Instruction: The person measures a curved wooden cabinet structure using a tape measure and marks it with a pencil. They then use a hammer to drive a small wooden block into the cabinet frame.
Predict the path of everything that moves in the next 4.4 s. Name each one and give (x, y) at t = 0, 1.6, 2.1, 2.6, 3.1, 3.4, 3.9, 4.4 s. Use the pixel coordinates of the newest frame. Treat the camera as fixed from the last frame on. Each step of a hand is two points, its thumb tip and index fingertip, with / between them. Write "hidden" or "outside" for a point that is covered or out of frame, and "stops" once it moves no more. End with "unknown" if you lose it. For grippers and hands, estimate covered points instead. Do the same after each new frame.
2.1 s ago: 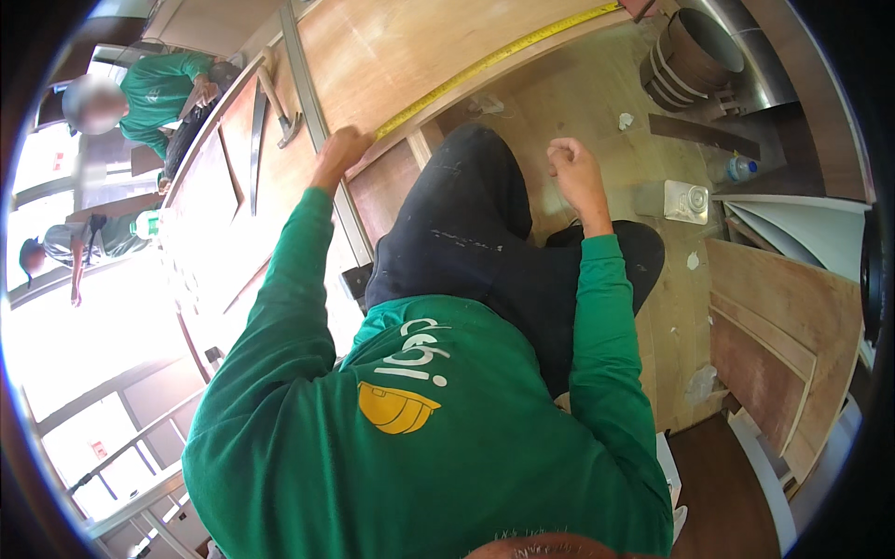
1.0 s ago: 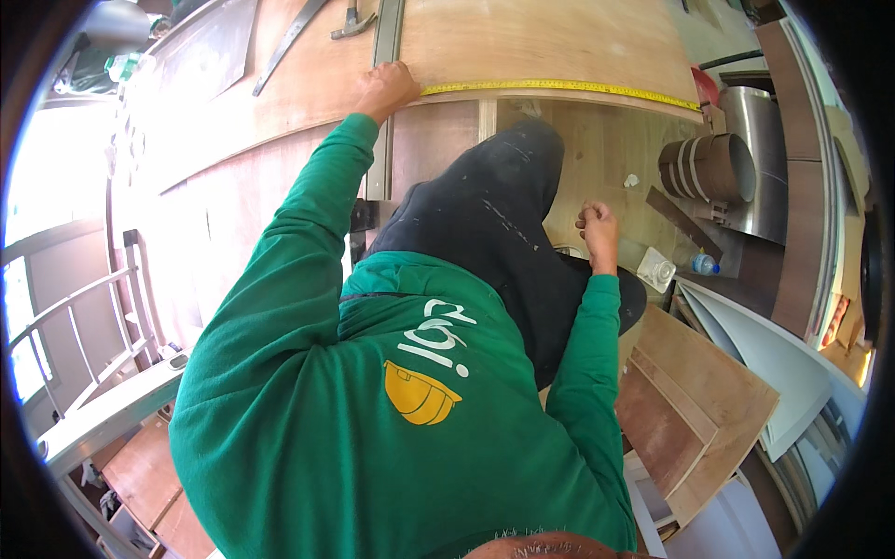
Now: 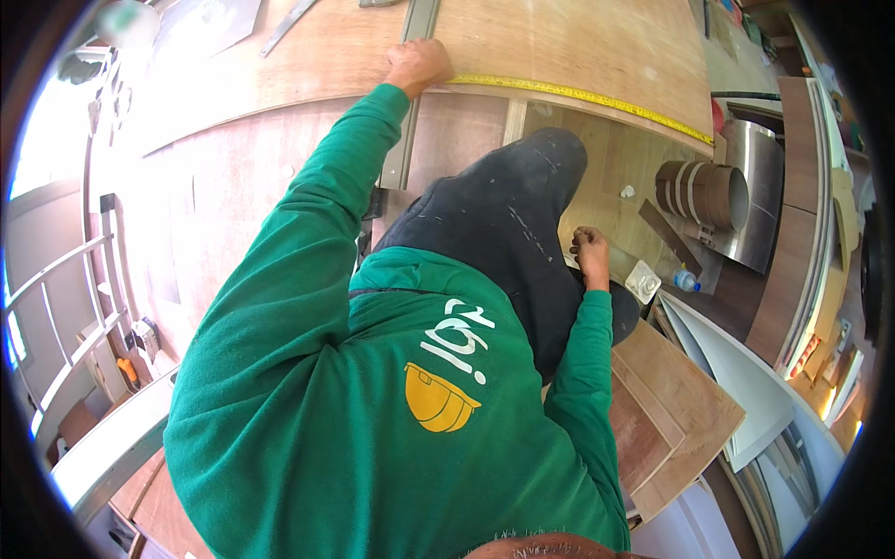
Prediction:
red tape measure with yellow blade: (435, 70) (550, 112) (279, 137) (252, 171) (315, 173) stops
left hand: (438, 65)/(430, 57) (567, 130)/(543, 120) (303, 114)/(297, 144) (280, 140)/(250, 149) (385, 103)/(332, 83) (466, 314)/(451, 270) (442, 297)/(423, 263) (422, 161)/(377, 113)
right hand: (578, 230)/(576, 229) (617, 217)/(591, 221) (628, 213)/(599, 214) (612, 248)/(584, 249) (608, 269)/(584, 263) (577, 250)/(575, 252) (620, 290)/(585, 289) (628, 313)/(597, 306)

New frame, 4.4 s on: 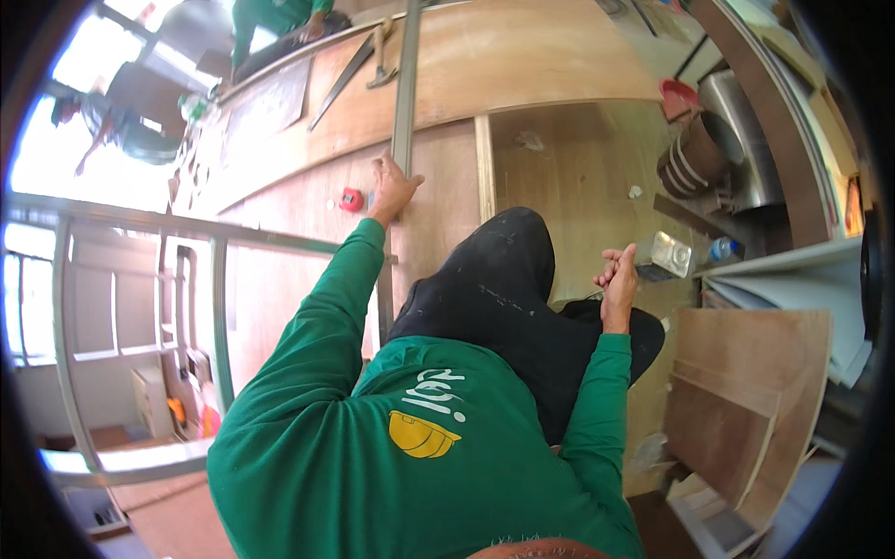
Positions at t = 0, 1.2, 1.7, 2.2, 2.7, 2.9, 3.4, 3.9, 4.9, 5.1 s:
long metal straightedge: (407, 87) (389, 107) (437, 84) stops
left hand: (422, 178)/(384, 149) (388, 180)/(368, 157) (437, 184)/(403, 157) (480, 251)/(465, 222) (516, 315)/(510, 313) (516, 426)/(522, 433) (474, 511)/(465, 524) (469, 536)/(492, 545) (434, 554)/outside (359, 515)/(343, 523)
right hand: (635, 247)/(605, 257) (623, 243)/(594, 252) (598, 232)/(575, 248) (561, 221)/(540, 244) (633, 299)/(647, 295) (685, 293)/(704, 287) (623, 234)/(662, 248) (517, 377)/(562, 374) (589, 362)/(627, 353) (524, 441)/(548, 416)

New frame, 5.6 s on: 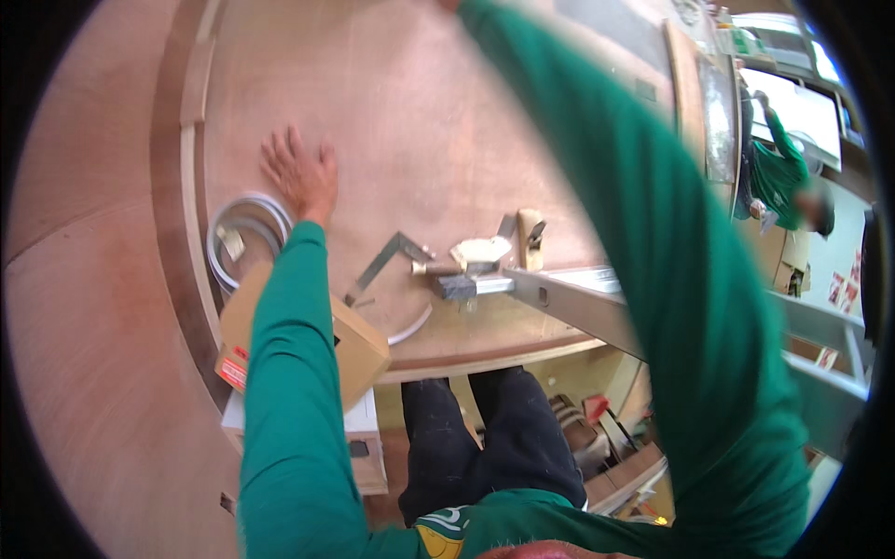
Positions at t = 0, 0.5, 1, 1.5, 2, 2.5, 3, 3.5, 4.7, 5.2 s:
pink plastic tool bag: outside outside outside outside outside (337, 74) (361, 86) (351, 66) stops
small wooden hand plane: (530, 238) (530, 238) (530, 238) (537, 249) (425, 199) (316, 188) (318, 180) (307, 196) (521, 304) (540, 291)
chisel with wooden handle: hidden hidden hidden hidden hidden hidden hidden (358, 162) (601, 432) (583, 392)
blue chisel cap: hidden hidden hidden hidden hidden (321, 71) (321, 71) (312, 124) (630, 411) (605, 367)
left hand: (331, 137)/(293, 120) (322, 138)/(282, 123) (304, 148)/(279, 139) (542, 228)/(567, 227) (424, 171)/(428, 177) (321, 178)/(302, 172) (345, 182)/(314, 174) (321, 181)/(308, 178) (521, 335)/(522, 305) (552, 311)/(544, 284)
right hand: outside outside (337, 262)/(341, 214) (520, 418)/(536, 386) (488, 380)/(490, 353) (385, 143)/(374, 109) (341, 103)/(347, 86) (364, 189)/(354, 179) (608, 423)/(594, 425) (584, 384)/(574, 383)

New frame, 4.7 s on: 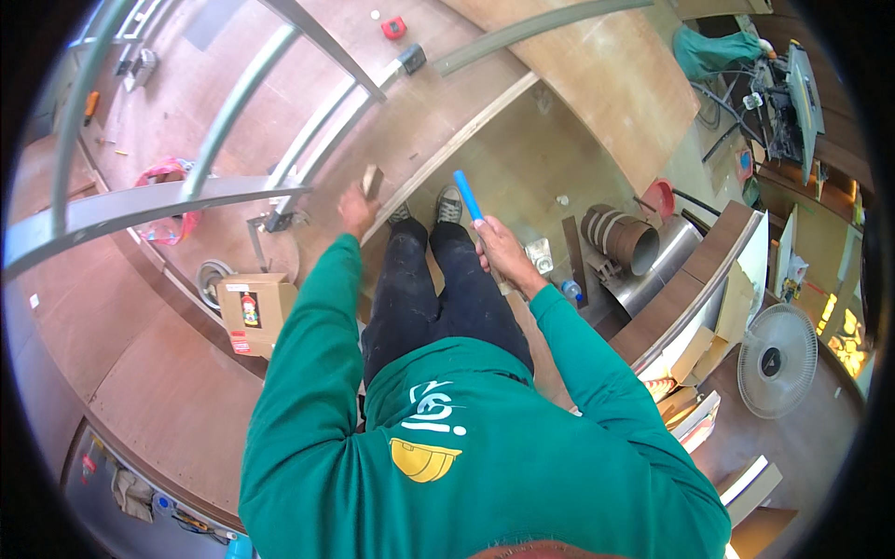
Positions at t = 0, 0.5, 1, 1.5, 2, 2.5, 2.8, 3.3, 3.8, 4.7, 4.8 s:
small wooden hand plane: (371, 182) (364, 164) (365, 167) (365, 167) (388, 158) (410, 163) (419, 161) (421, 155) (423, 151) (409, 233) (414, 248)
chisel with wooden handle: (488, 238) (443, 209) (433, 248) (524, 210) (490, 187) (469, 158) (456, 157) (463, 166) (450, 158) (428, 129) (424, 131)
blue chisel cap: (467, 196) (418, 177) (361, 218) (320, 203) (331, 212) stops
left hand: (379, 204)/(361, 185) (369, 171)/(347, 161) (348, 209)/(360, 210) (365, 188)/(342, 167) (396, 158)/(381, 158) (415, 162)/(401, 162) (425, 171)/(410, 162) (423, 166)/(408, 154) (426, 161)/(407, 152) (407, 226)/(410, 223) (416, 240)/(419, 237)
right hand: (478, 223)/(473, 235) (427, 203)/(434, 208) (428, 247)/(447, 252) (509, 199)/(515, 211) (476, 181)/(470, 177) (453, 149)/(455, 150) (448, 156)/(450, 156) (443, 156)/(449, 160) (439, 153)/(444, 154) (420, 137)/(410, 129) (426, 154)/(417, 143)

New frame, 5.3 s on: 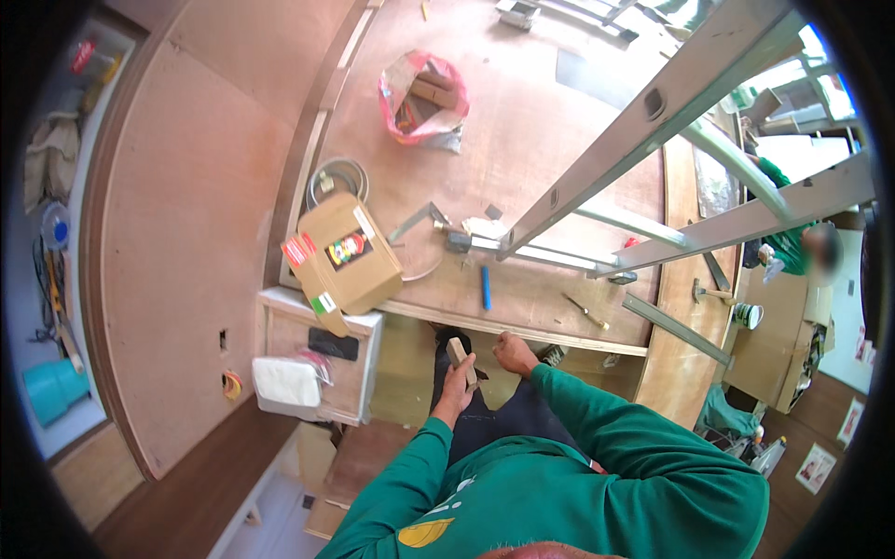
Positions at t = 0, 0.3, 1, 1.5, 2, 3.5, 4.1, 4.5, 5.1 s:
small wooden hand plane: (460, 361) (437, 351) (415, 332) (548, 338) (620, 357) (647, 343) (674, 358) (687, 364) (671, 344)
claw hammer: (710, 292) (710, 292) (710, 292) (710, 292) (695, 284) (705, 415) (730, 419) (734, 390) (739, 381)
metal plane blade: hidden hidden hidden hidden (614, 372) (642, 336) (672, 359) (686, 377) (669, 348)
left hand: (472, 355)/(472, 355) (447, 342)/(447, 345) (436, 311)/(431, 318) (549, 324)/(544, 336) (605, 336)/(613, 351) (635, 323)/(650, 329) (669, 344)/(678, 341) (684, 373)/(687, 342) (679, 315)/(682, 316)
right hand: (495, 348)/(500, 340) (489, 331)/(495, 324) (537, 416)/(535, 417) (641, 379)/(647, 375) (691, 283)/(693, 281) (678, 415)/(687, 404) (696, 403)/(692, 396) (693, 384)/(686, 382) (712, 370)/(707, 361)

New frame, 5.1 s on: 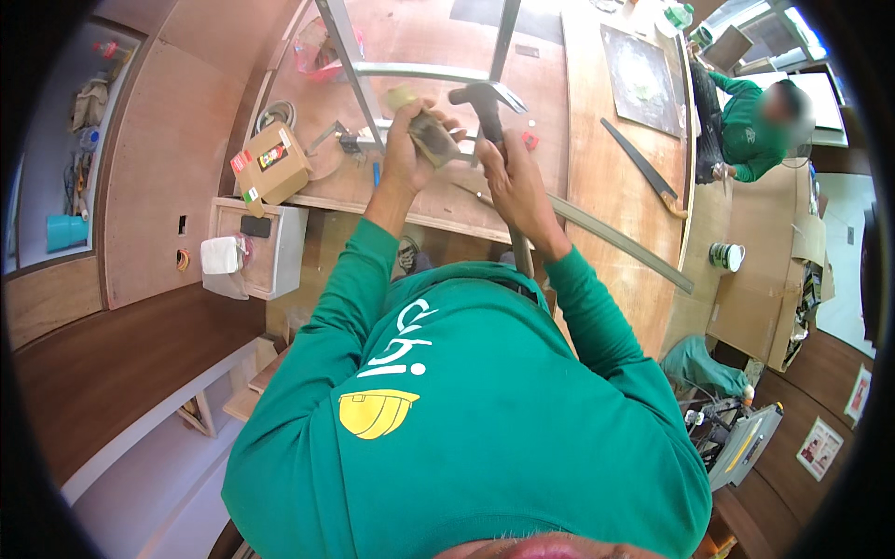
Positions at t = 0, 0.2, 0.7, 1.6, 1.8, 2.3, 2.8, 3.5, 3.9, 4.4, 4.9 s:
small wooden hand plane: (422, 127) (424, 121) (402, 125) (408, 140) (396, 136) (405, 145) (418, 161) (340, 228) (362, 222) (385, 213) (415, 217)
claw hammer: (494, 133) (495, 158) (477, 168) (528, 217) (489, 185) (471, 186) (470, 144) (418, 177) (409, 162) (419, 165) (434, 167)
metal plane blade: (434, 138) (416, 114) (400, 118) (400, 132) (393, 136) (405, 143) (449, 171) (408, 187) (408, 183) stops
left hand: (417, 98)/(434, 104) (397, 85)/(418, 99) (381, 92)/(399, 105) (383, 109)/(402, 121) (372, 106)/(393, 119) (388, 112)/(405, 133) (429, 152)/(447, 159) (348, 221)/(350, 227) (370, 224)/(369, 221) (395, 219)/(392, 216) (420, 225)/(416, 223)
right hand: (481, 146)/(490, 148) (486, 173)/(499, 164) (471, 181)/(480, 170) (494, 213)/(494, 202) (484, 201)/(487, 184) (480, 205)/(477, 189) (445, 171)/(451, 166) (416, 190)/(422, 189) (412, 177)/(419, 169) (435, 180)/(442, 171) (489, 215)/(501, 210)

